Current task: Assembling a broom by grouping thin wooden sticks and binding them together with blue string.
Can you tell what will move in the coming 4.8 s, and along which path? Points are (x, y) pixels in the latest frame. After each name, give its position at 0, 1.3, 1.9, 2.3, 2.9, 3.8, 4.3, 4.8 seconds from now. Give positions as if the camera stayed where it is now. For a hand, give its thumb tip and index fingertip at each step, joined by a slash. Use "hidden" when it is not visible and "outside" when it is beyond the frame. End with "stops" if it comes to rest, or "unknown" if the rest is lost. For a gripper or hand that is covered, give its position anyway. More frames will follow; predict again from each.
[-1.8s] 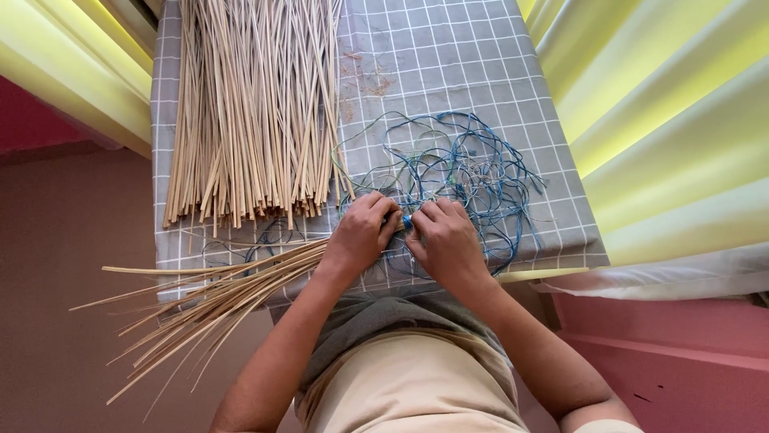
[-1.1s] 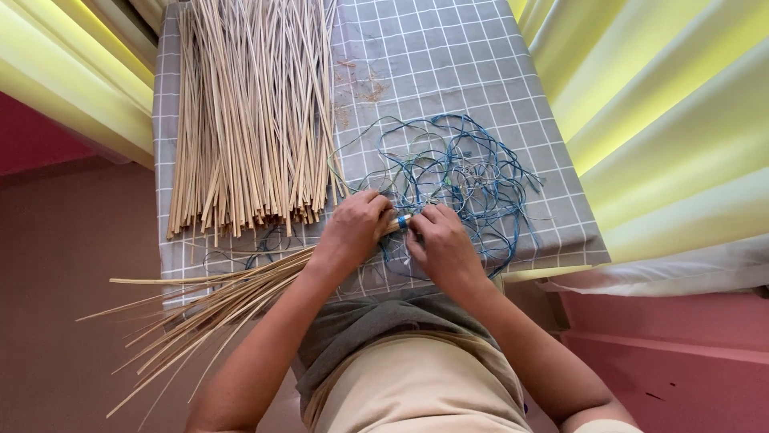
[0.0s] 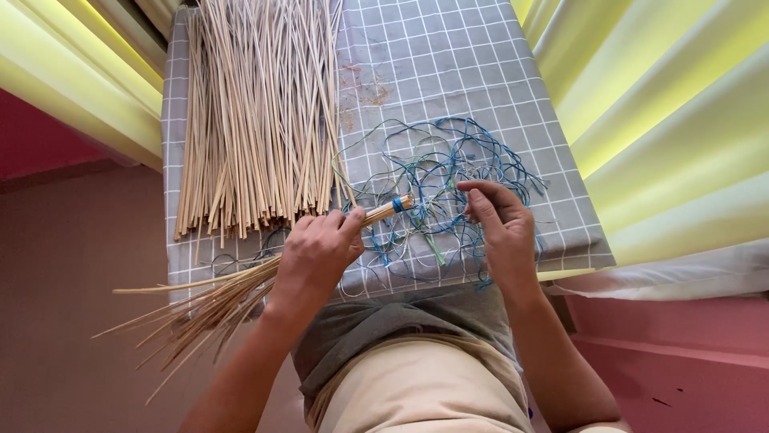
stick bundle tied with blue string: (267, 272) (494, 33) (486, 7) (487, 3) (485, 16) stops
left hand: (351, 229)/(363, 213) (379, 177)/(373, 148) (312, 138)/(297, 147) (317, 131)/(300, 133) (339, 125)/(345, 116) (316, 133)/(308, 130) (321, 137)/(298, 126) (319, 127)/(304, 130)
right hand: (477, 193)/(463, 184) (497, 108)/(490, 103) (500, 69)/(512, 68) (500, 66)/(519, 57) (389, 201)/(384, 187) (377, 178)/(388, 181) (368, 190)/(380, 182) (355, 189)/(352, 176)

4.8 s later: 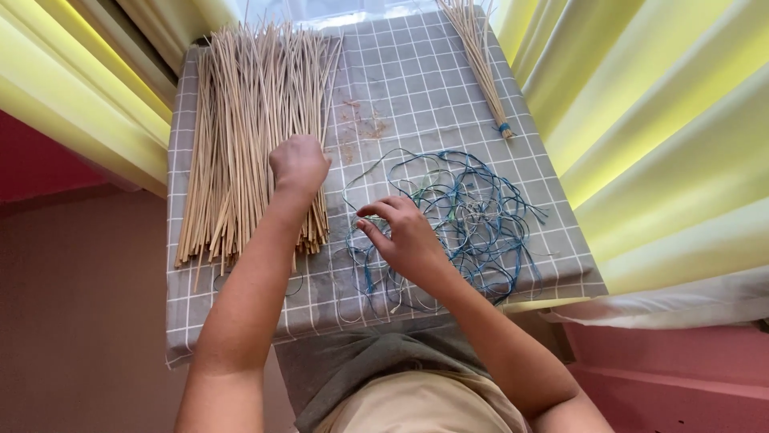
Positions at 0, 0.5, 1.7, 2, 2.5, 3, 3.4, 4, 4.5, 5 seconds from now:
small bunch of thin wooden sticks: hidden (313, 137) (346, 165) (353, 162) (351, 165) (362, 166) (355, 163) (349, 159) (362, 161) (370, 161)
left hand: (324, 159)/(310, 162) (310, 139)/(308, 150) (356, 196)/(356, 197) (362, 205)/(362, 202) (360, 202)/(361, 197) (369, 204)/(371, 189) (367, 205)/(370, 193) (367, 203)/(367, 191) (380, 212)/(381, 200) (382, 211)/(382, 195)
right hand: (359, 222)/(356, 209) (360, 207)/(353, 199) (411, 207)/(398, 207) (372, 236)/(373, 237) (381, 234)/(372, 232) (384, 233)/(368, 238) (381, 242)/(363, 250) (401, 243)/(375, 245) (389, 243)/(369, 246) (390, 243)/(368, 244)

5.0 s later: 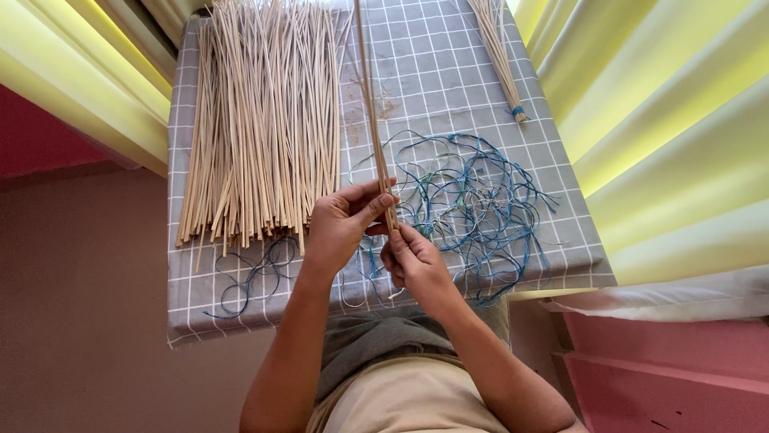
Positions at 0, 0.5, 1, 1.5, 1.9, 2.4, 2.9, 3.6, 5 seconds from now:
small bunch of thin wooden sticks: (377, 144) (395, 145) (391, 143) (398, 143) (383, 144) (395, 147) (401, 146) (393, 144) (404, 146)
left hand: (388, 196)/(388, 180) (333, 158)/(313, 158) (313, 159)/(303, 166) (323, 160)/(323, 167) (361, 184)/(361, 184) (364, 191)/(368, 185) (389, 202)/(387, 198) (319, 169)/(308, 173) (336, 196)/(335, 187)
right hand: (396, 229)/(373, 230) (412, 223)/(393, 222) (407, 227)/(392, 227) (405, 218)/(388, 216) (370, 213)/(369, 213) (394, 211)/(382, 223) (398, 216)/(391, 213) (403, 213)/(388, 223) (405, 206)/(394, 216)

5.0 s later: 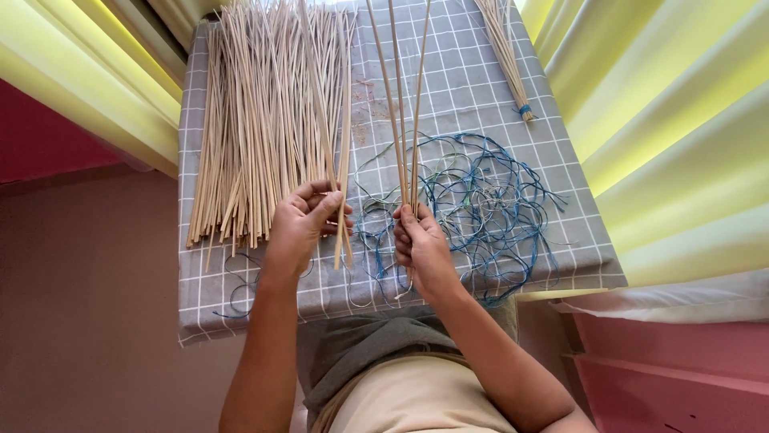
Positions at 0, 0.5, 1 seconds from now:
left hand: (337, 195)/(336, 186) (378, 222)/(380, 214) (381, 226)/(383, 222)
right hand: (407, 204)/(395, 214) (379, 200)/(381, 200) (381, 201)/(377, 203)

